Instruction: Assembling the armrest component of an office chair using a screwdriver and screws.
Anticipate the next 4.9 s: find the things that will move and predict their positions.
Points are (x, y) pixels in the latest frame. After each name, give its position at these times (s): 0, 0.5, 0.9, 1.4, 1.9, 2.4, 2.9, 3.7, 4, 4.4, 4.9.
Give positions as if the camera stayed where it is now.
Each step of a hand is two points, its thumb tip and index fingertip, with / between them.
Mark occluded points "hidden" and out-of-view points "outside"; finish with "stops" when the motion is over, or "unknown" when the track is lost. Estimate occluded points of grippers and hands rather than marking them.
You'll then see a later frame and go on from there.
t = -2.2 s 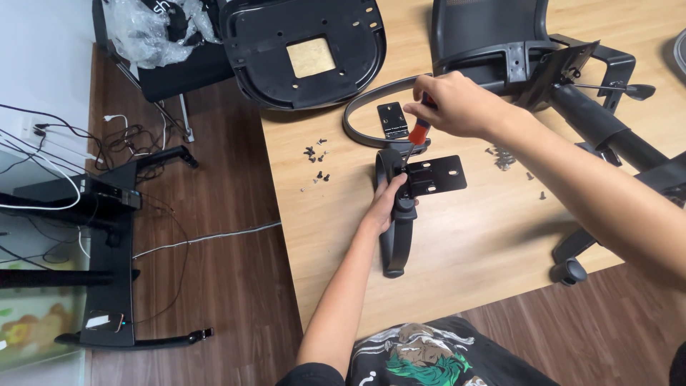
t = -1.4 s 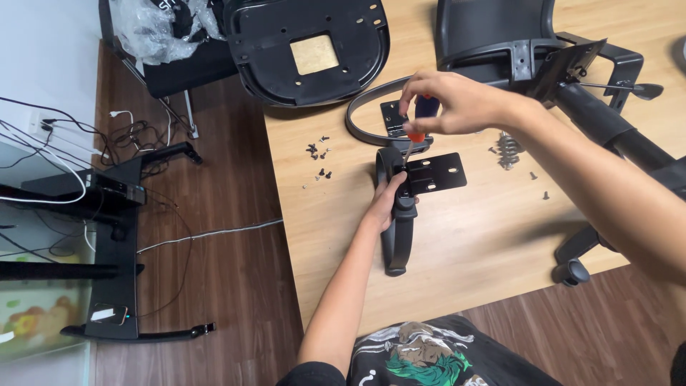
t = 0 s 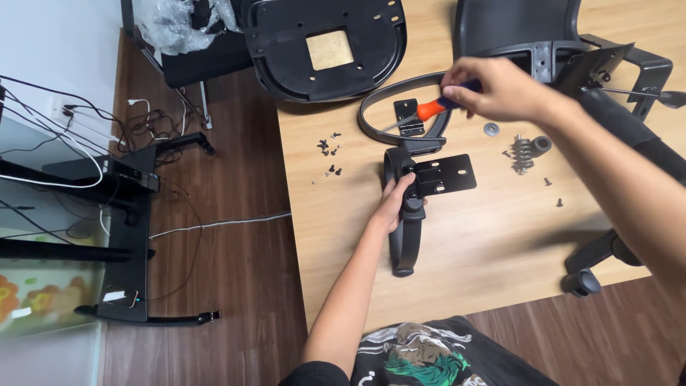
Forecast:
orange and blue screwdriver: (430, 109) (422, 156) (415, 156) (395, 158) (358, 153) (320, 225) (323, 193) (337, 168) (352, 117) (398, 129) (395, 136)
black loop armrest: (403, 211) (403, 211) (403, 211) (400, 218) (403, 220) (408, 269) (404, 263) (401, 241) (375, 197) (371, 185) (374, 188)
black metal mounting bracket: (443, 176) (449, 180) (448, 181) (439, 188) (452, 214) (460, 253) (452, 245) (432, 225) (414, 186) (393, 146) (402, 146)
small black screw: hidden hidden hidden hidden (342, 208) (315, 207) hidden hidden hidden hidden hidden
left hand: (413, 173)/(417, 177) (419, 173)/(420, 173) (417, 175)/(421, 173) (405, 180)/(415, 183) (421, 195)/(429, 194) (427, 229)/(439, 231) (421, 224)/(437, 230) (401, 208)/(414, 217) (381, 174)/(393, 181) (366, 147)/(371, 148) (374, 147)/(378, 147)
right hand: (445, 91)/(447, 87) (437, 165)/(437, 151) (415, 172)/(411, 152) (397, 174)/(400, 166) (364, 165)/(360, 159) (327, 227)/(314, 223) (327, 201)/(327, 190) (348, 173)/(338, 165) (363, 128)/(355, 113) (413, 129)/(406, 115) (401, 134)/(402, 122)

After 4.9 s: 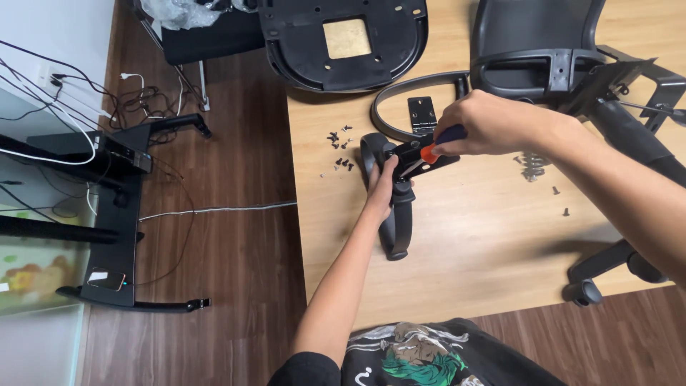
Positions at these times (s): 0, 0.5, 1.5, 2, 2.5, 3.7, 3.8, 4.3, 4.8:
orange and blue screwdriver: (430, 153) (415, 154) (414, 152) (414, 154) (416, 146) (418, 143) stops
black metal mounting bracket: (424, 158) (432, 161) (438, 165) (433, 163) stops
right hand: (438, 152)/(438, 138) (403, 141)/(431, 137) (397, 149)/(406, 122) (425, 150)/(407, 143) (429, 143)/(408, 135) (410, 124)/(421, 105) (414, 118)/(436, 106) (405, 110)/(427, 103) (410, 117)/(421, 101)

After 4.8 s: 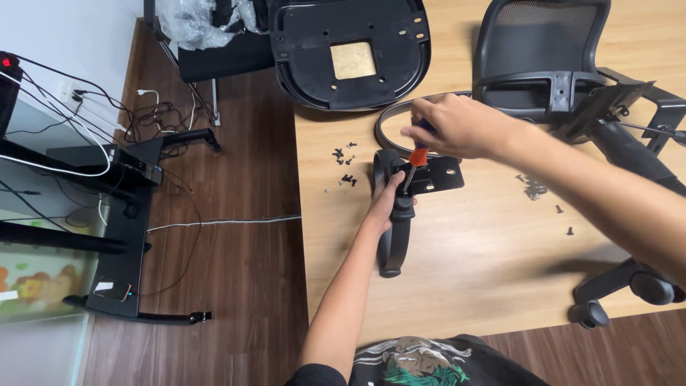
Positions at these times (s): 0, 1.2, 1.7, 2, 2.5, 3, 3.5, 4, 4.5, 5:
orange and blue screwdriver: (418, 157) (418, 156) (415, 156) (412, 157) (408, 154) (461, 113) (449, 185) (437, 163) (423, 150) (420, 151)
right hand: (409, 135)/(420, 120) (407, 127)/(430, 117) (404, 135)/(413, 109) (421, 152)/(401, 134) (406, 145)/(401, 115) (449, 117)/(432, 99) (403, 199)/(406, 187) (412, 147)/(412, 143) (425, 108)/(424, 113) (424, 109)/(423, 115)

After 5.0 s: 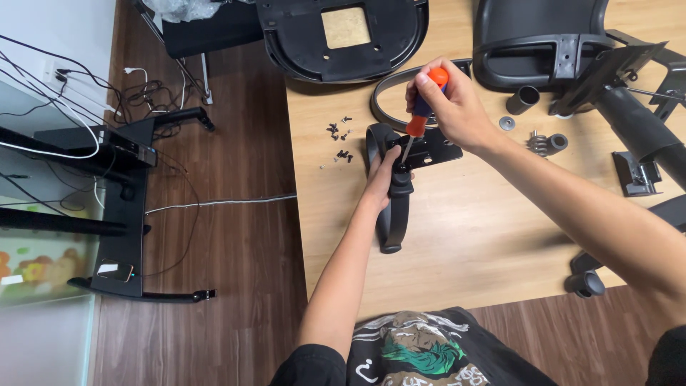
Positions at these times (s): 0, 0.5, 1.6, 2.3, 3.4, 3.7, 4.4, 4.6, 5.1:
orange and blue screwdriver: (417, 123) (410, 138) (417, 132) (419, 126) (489, 170) (468, 158) (435, 138) (425, 141) (404, 147)
black loop armrest: (391, 189) (391, 189) (388, 188) (389, 188) (388, 188) (389, 189) (395, 208) (405, 216) (399, 214)
black metal mounting bracket: (431, 148) (427, 153) (428, 145) (431, 146) (424, 149) (428, 141) (441, 184) (426, 184) (382, 183)
small black screw: hidden hidden hidden hidden hidden hidden (389, 141) (378, 145) (358, 164)
left hand: (398, 146)/(400, 147) (399, 145)/(406, 148) (394, 145)/(393, 145) (398, 146)/(398, 147) (399, 144)/(404, 147) (395, 146)/(405, 148) (408, 168)/(417, 181) (397, 172)/(411, 184) (367, 176)/(380, 178)
right hand: (420, 77)/(419, 83) (405, 110)/(408, 109) (442, 115)/(428, 118) (410, 101)/(418, 91) (415, 153)/(421, 143) (405, 171)/(404, 161) (390, 131)/(387, 126) (379, 135)/(375, 132) (365, 139)/(365, 138)

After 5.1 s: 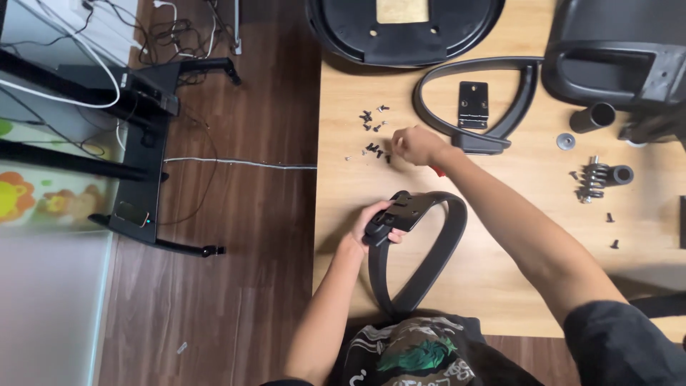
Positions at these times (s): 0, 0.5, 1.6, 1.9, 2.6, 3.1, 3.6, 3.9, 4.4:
orange and blue screwdriver: (438, 170) (504, 213) (503, 143) (521, 145) (540, 232) (561, 184) (544, 182) (541, 207) (494, 214)
black loop armrest: (416, 252) (433, 256) (457, 220) (469, 196) (535, 138) (525, 119) (523, 100) (521, 114) (521, 114)
black metal mounting bracket: (405, 211) (442, 203) (475, 106) (482, 99) (508, 115) stops
small black screw: (388, 159) hidden (418, 185) stops
left hand: (391, 202)/(403, 207) (413, 171)/(429, 184) (409, 197)/(407, 198) (414, 171)/(415, 175) (438, 146)/(439, 145) (492, 176)/(481, 167) (500, 158)/(481, 158) (473, 172)/(457, 169) (468, 252)/(462, 237)
right hand: (397, 154)/(398, 151) (444, 193)/(442, 193) (489, 103)/(493, 101) (508, 98)/(508, 99) (562, 170)/(574, 169) (567, 133)/(578, 115) (547, 131)/(556, 120) (563, 158)/(559, 160) (513, 200)/(522, 190)

